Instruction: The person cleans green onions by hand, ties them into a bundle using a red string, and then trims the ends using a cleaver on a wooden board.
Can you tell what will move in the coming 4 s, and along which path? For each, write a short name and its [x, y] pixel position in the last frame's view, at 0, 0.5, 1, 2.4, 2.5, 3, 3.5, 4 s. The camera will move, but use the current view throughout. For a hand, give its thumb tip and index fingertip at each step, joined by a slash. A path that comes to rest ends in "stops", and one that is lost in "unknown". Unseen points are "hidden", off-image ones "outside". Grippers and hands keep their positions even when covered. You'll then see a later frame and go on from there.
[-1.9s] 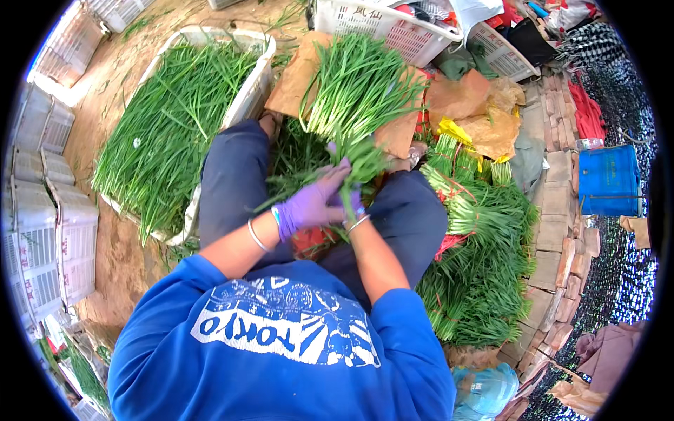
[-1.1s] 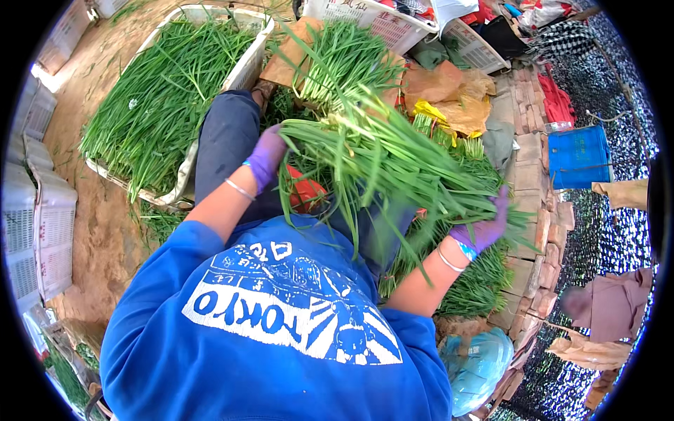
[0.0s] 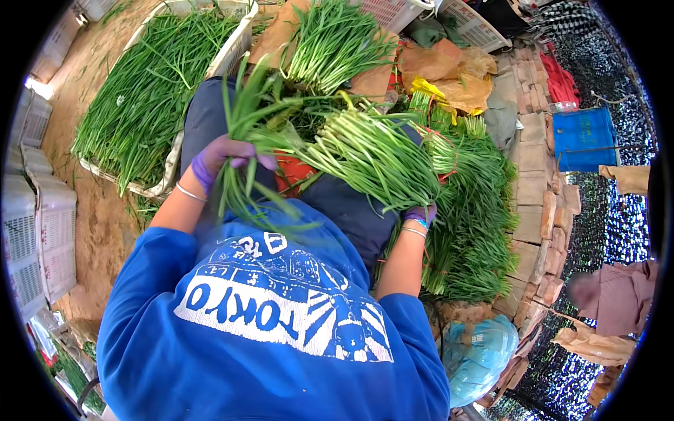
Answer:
bunch of green onions: [379, 165] [380, 180] [380, 194] [381, 174] [384, 176] [377, 173] [384, 177] [379, 175]
left hand: [249, 148]/[265, 149] [347, 135]/[368, 156] [209, 121]/[233, 108] [302, 144]/[312, 144] [318, 156]/[329, 154] [310, 169]/[316, 163] [309, 165]/[322, 152] [294, 164]/[307, 157]

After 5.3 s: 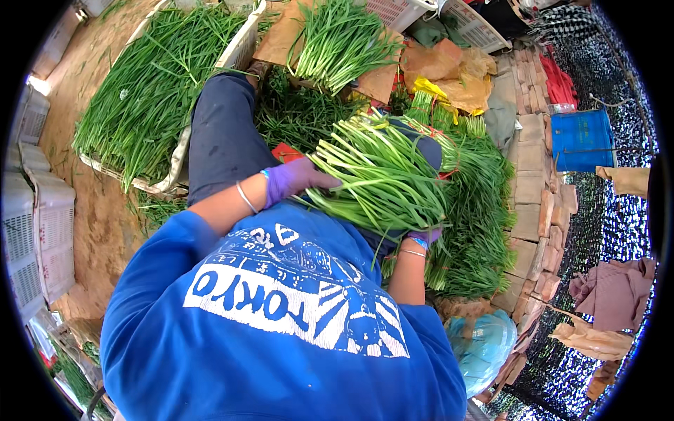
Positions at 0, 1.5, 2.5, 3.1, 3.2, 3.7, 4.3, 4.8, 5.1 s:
bunch of green onions: [381, 177] [380, 179] [377, 180] [374, 181] [370, 178] [370, 182] [371, 186] [371, 190] [371, 191]
left hand: [332, 181]/[335, 166] [270, 149]/[272, 130] [282, 81]/[294, 79] [339, 145]/[336, 133] [318, 130]/[317, 120] [352, 142]/[346, 133] [392, 135]/[408, 114] [283, 139]/[280, 122] [379, 124]/[365, 109]

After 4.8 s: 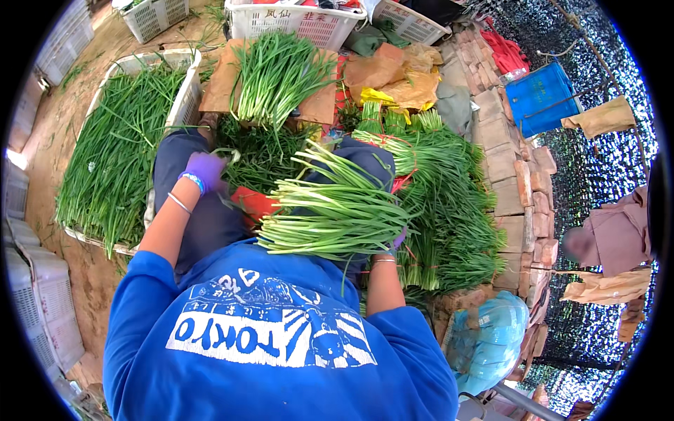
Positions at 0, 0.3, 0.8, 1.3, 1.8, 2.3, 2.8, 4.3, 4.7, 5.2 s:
bunch of green onions: [337, 210] [337, 212] [335, 209] [337, 210] [383, 117] [310, 100] [373, 53] [374, 19] [321, 7] [275, 5]
left hand: [238, 183]/[233, 167] [323, 146]/[309, 134] [266, 137]/[271, 136] [288, 152]/[297, 153] [366, 172]/[370, 86] [336, 31]/[347, 41] [309, 134]/[316, 131] [317, 140]/[319, 98] [298, 111]/[299, 88] [295, 100]/[297, 79]
right hand: [404, 218]/[396, 200] [406, 214]/[396, 197] [403, 214]/[392, 198] [405, 215]/[395, 198] [403, 79]/[403, 67] outside outside outside unknown

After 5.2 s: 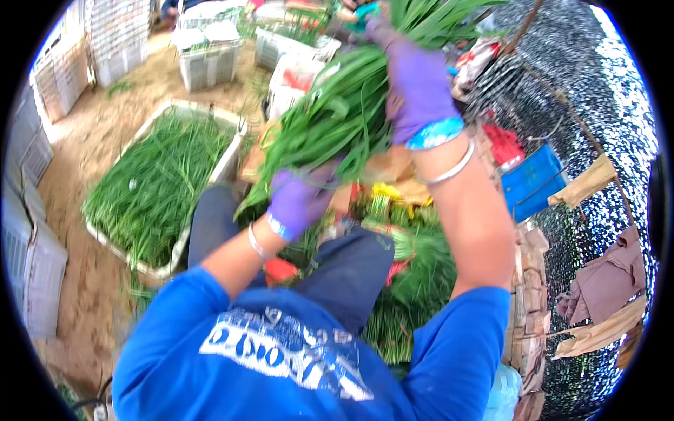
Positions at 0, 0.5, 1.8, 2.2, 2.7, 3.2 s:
bunch of green onions: [337, 111] [471, 66] [362, 160] [374, 168] [419, 172] [415, 185]
left hand: [333, 180]/[337, 164] [279, 259]/[285, 227] [280, 173]/[307, 162] [273, 211]/[277, 216] [295, 187]/[293, 151] [274, 251]/[268, 229]

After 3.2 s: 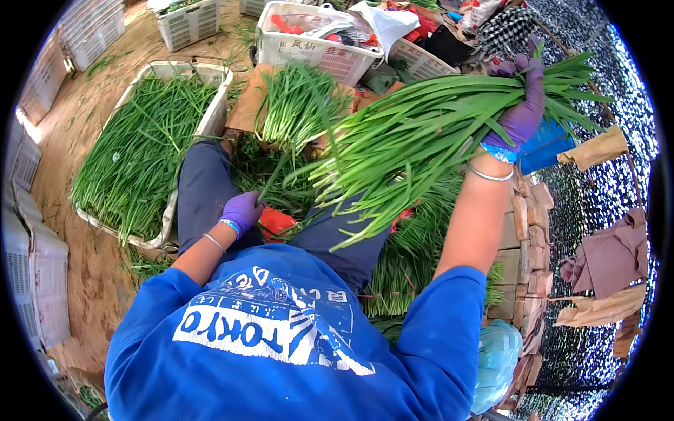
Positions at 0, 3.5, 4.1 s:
bunch of green onions: [421, 132] hidden [266, 196]
left hand: [271, 208]/[264, 185] [258, 143]/[275, 171] [258, 180]/[293, 183]

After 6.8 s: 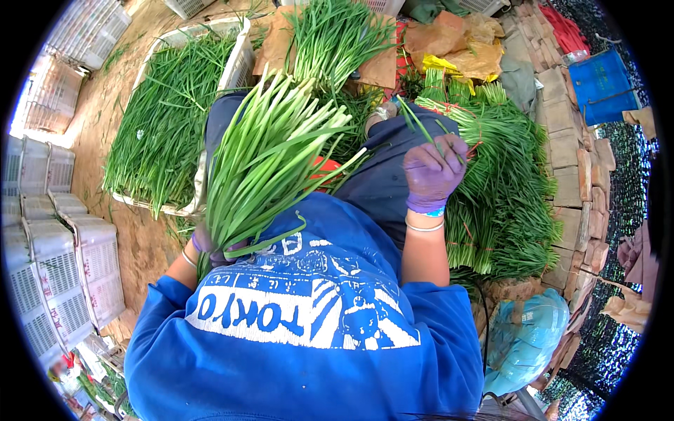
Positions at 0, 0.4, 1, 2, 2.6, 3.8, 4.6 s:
bunch of green onions: [263, 163] [271, 163] [274, 173] [269, 168] [274, 168] [274, 171] [251, 152]
left hand: [212, 226]/[250, 220] [212, 228]/[251, 225] [208, 233]/[244, 231] [202, 236]/[237, 236] [206, 232]/[244, 230] [211, 232]/[252, 228] [199, 238]/[239, 227]
right hand: [463, 144]/[462, 158] [316, 170]/[311, 172] [308, 182]/[307, 171] [326, 176]/[316, 171] [343, 191]/[329, 182] [326, 163]/[313, 160] [360, 153]/[363, 132]

